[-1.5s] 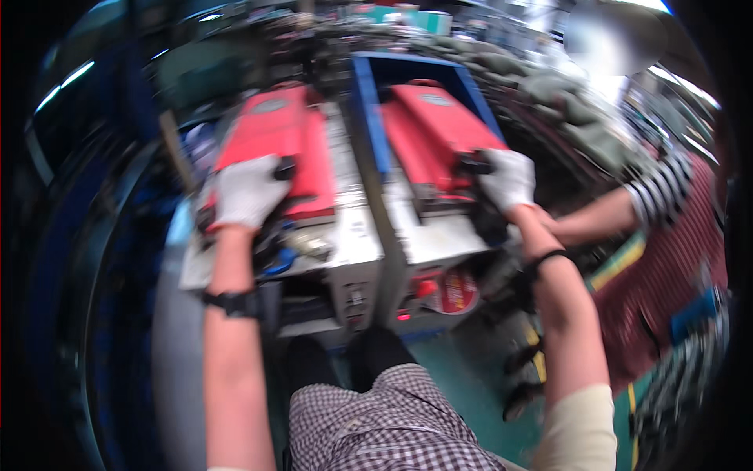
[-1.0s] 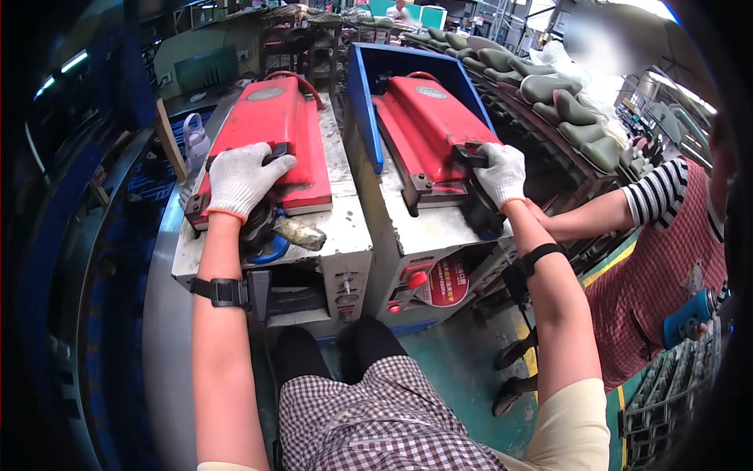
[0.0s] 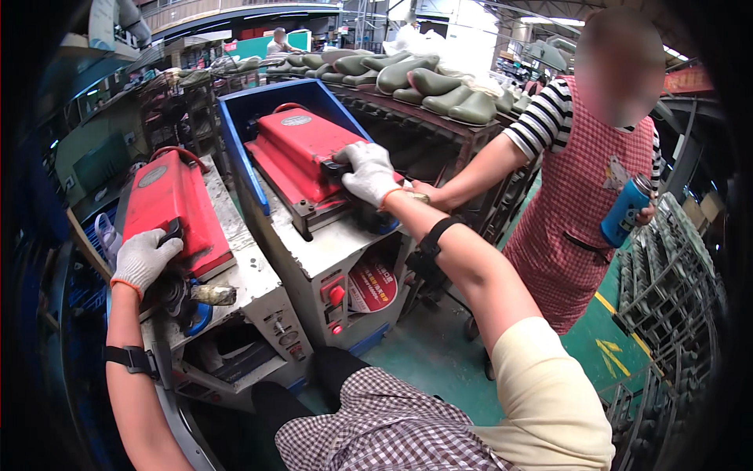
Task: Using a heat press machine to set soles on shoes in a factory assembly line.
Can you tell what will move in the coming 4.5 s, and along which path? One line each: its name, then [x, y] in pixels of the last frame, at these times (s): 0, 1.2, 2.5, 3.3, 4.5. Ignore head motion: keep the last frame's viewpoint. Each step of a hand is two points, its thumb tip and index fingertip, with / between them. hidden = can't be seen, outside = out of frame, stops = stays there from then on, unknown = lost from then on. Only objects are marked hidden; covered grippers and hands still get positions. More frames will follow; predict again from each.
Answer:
red press lid with black handle: [168, 214] [171, 220] [169, 146] stops
latch lever with taped handle: [212, 294] [163, 324] [166, 341] stops
black leather shoe on green last: hidden hidden [166, 219] [155, 391] [246, 406]
left hand: [178, 241]/[166, 250] [181, 243]/[172, 247] [126, 319]/[99, 292] [155, 447]/[148, 392] [155, 417]/[159, 392]
right hand: [346, 171]/[342, 160] [164, 356]/[156, 326] [158, 253]/[161, 218] [228, 407]/[186, 364] [288, 393]/[295, 434]

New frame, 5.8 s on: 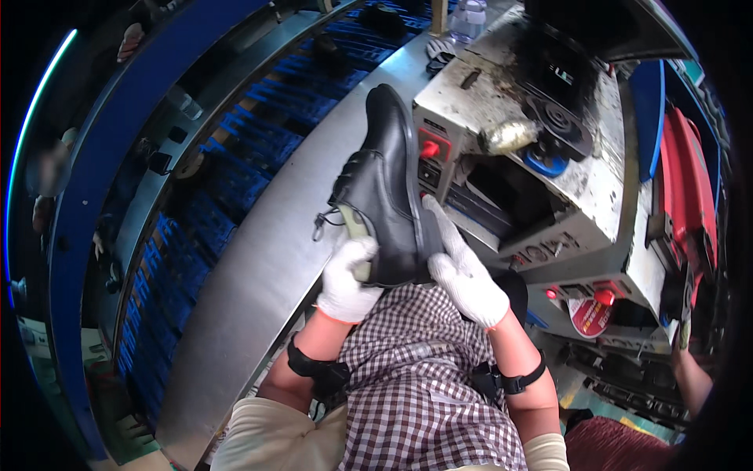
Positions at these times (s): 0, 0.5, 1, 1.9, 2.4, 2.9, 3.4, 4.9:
red press lid with black handle: [618, 26] [618, 26] [618, 26] [618, 26] [618, 26] [618, 26] [589, 5] [601, 78]
black leather shoe on green last: [382, 194] [285, 82] hidden hidden hidden hidden hidden hidden
black leather shoe on green last: hidden hidden [196, 170] [253, 141] [558, 74] [564, 62] [575, 55] hidden
left hand: [358, 235]/[384, 209] [290, 74]/[285, 74] [232, 102]/[203, 122] [222, 139]/[232, 133] [497, 48]/[508, 55] unknown
right hand: [427, 261]/[434, 203] [532, 262]/[525, 249] [526, 258]/[518, 247] [510, 208]/[484, 172] [603, 108]/[592, 70] [536, 58]/[557, 55] [557, 65]/[575, 59] [697, 314]/[703, 308]

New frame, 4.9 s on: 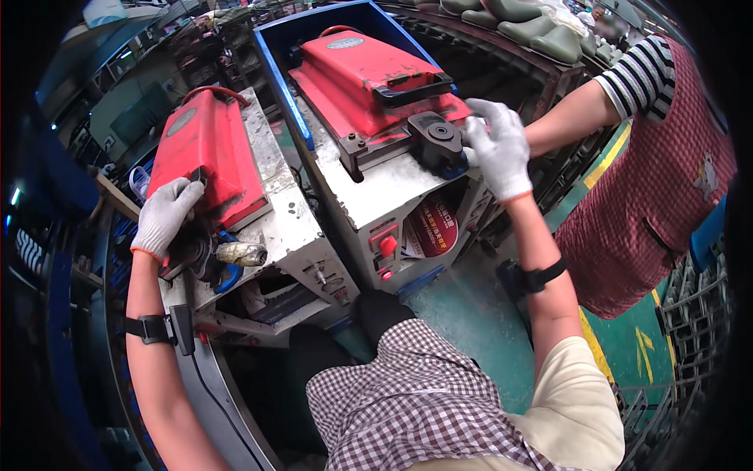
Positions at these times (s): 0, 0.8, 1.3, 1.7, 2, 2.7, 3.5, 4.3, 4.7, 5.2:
red press lid with black handle: [205, 159] [204, 273] stops
red press lid with black handle: [371, 80] [388, 58] outside outside outside hidden hidden hidden hidden hidden
latch lever with taped handle: [473, 139] [447, 173] stops
black leather shoe on green last: hidden hidden [368, 85] [402, 82] [336, 218] [279, 379] [280, 393] [290, 391] [300, 395] [294, 395]
left hand: [198, 186]/[191, 204] [366, 119]/[384, 81] outside outside [252, 208]/[311, 181] [212, 371]/[231, 347] [231, 394]/[242, 374] [251, 392]/[267, 373] [253, 391]/[271, 371] [246, 393]/[261, 374]
right hand: [473, 119]/[473, 106] [447, 143]/[446, 136] [372, 107]/[393, 91] [454, 59]/[422, 67] [457, 224]/[401, 194] [317, 350]/[286, 350] [322, 384]/[301, 377] [311, 358]/[295, 342] [307, 365]/[290, 360] [322, 385]/[296, 355]

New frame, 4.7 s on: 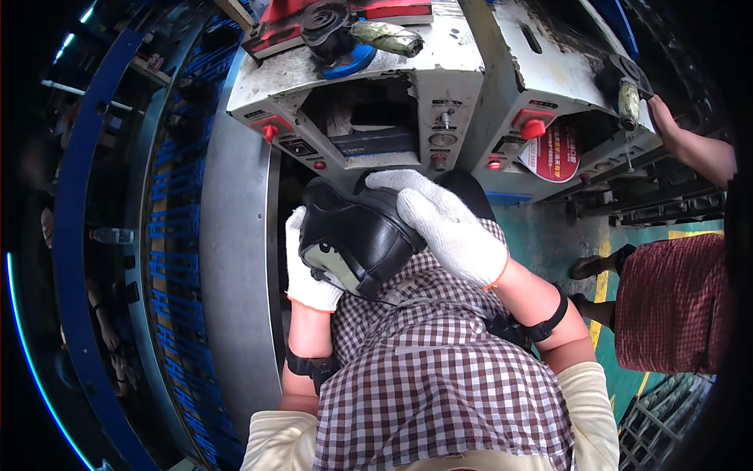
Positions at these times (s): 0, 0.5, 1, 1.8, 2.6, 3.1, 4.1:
black leather shoe on green last: [356, 235] [349, 232] [342, 236] [368, 200] [366, 208] [245, 207] [172, 151]
left hand: [297, 212]/[331, 197] [287, 212]/[317, 196] [281, 208]/[306, 192] [296, 199]/[307, 189] [305, 201]/[311, 194] [257, 242]/[265, 230] [193, 156]/[179, 166]
right hand: [399, 196]/[375, 185] [405, 229]/[386, 182] [418, 245]/[391, 188] [414, 214]/[380, 214] [403, 212]/[373, 216] [287, 216]/[275, 179] [414, 176]/[410, 167]

